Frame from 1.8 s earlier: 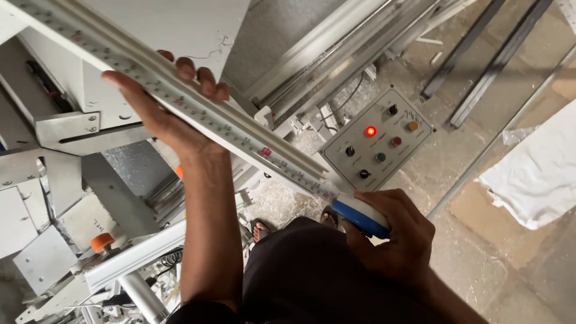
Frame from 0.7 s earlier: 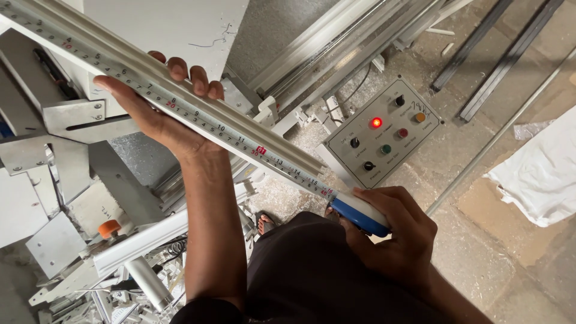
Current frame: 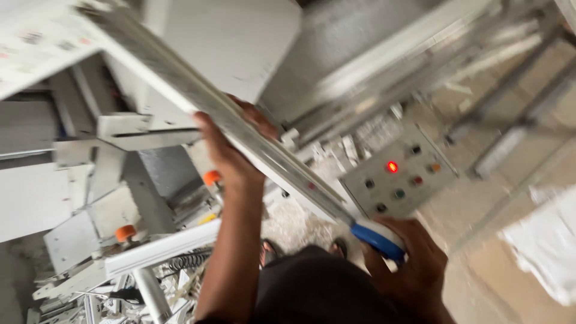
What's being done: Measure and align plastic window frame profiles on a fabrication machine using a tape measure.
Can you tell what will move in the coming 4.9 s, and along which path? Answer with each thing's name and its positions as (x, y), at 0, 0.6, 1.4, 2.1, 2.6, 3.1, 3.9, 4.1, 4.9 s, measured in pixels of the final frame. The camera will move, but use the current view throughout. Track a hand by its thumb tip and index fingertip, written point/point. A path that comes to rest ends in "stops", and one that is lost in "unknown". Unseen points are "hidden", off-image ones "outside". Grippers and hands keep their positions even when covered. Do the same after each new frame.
short white plastic frame profile: (220, 117) (325, 157) (379, 187) (385, 201) (392, 211) (393, 210) (381, 198) (370, 187) (239, 122)
blue and white tape measure: (378, 239) (382, 223) (443, 238) (471, 250) (495, 251) (489, 246) (436, 236) (407, 231) (372, 248)
left hand: (199, 118)/(241, 110) (337, 196)/(339, 177) (377, 238)/(374, 197) (377, 239)/(365, 199) (375, 246)/(371, 202) (377, 243)/(374, 203) (374, 237)/(369, 196) (373, 235)/(372, 192) (197, 106)/(246, 101)
right hand: (366, 240)/(379, 217) (372, 232)/(387, 198) (440, 247)/(477, 188) (487, 233)/(481, 202) (495, 251)/(499, 225) (482, 244)/(495, 219) (422, 232)/(473, 196) (389, 228)/(418, 201) (347, 257)/(345, 231)

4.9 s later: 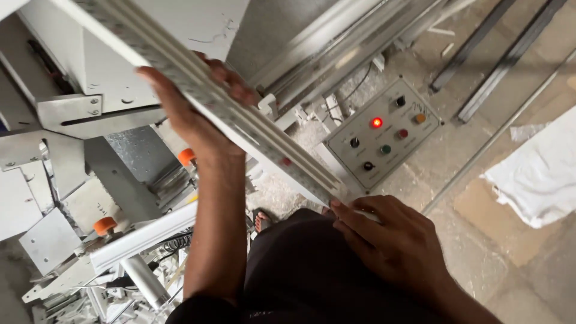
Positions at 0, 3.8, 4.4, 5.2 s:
short white plastic frame profile: (205, 95) (223, 105) (153, 110) (149, 118)
blue and white tape measure: (364, 217) (363, 212) (362, 204) (360, 199)
left hand: (150, 80)/(210, 70) (215, 132)/(263, 105) (89, 124)/(145, 89) (81, 140)/(134, 102)
right hand: (340, 228)/(335, 202) (363, 224)/(364, 221) (354, 201)/(357, 202) (353, 199)/(356, 198)

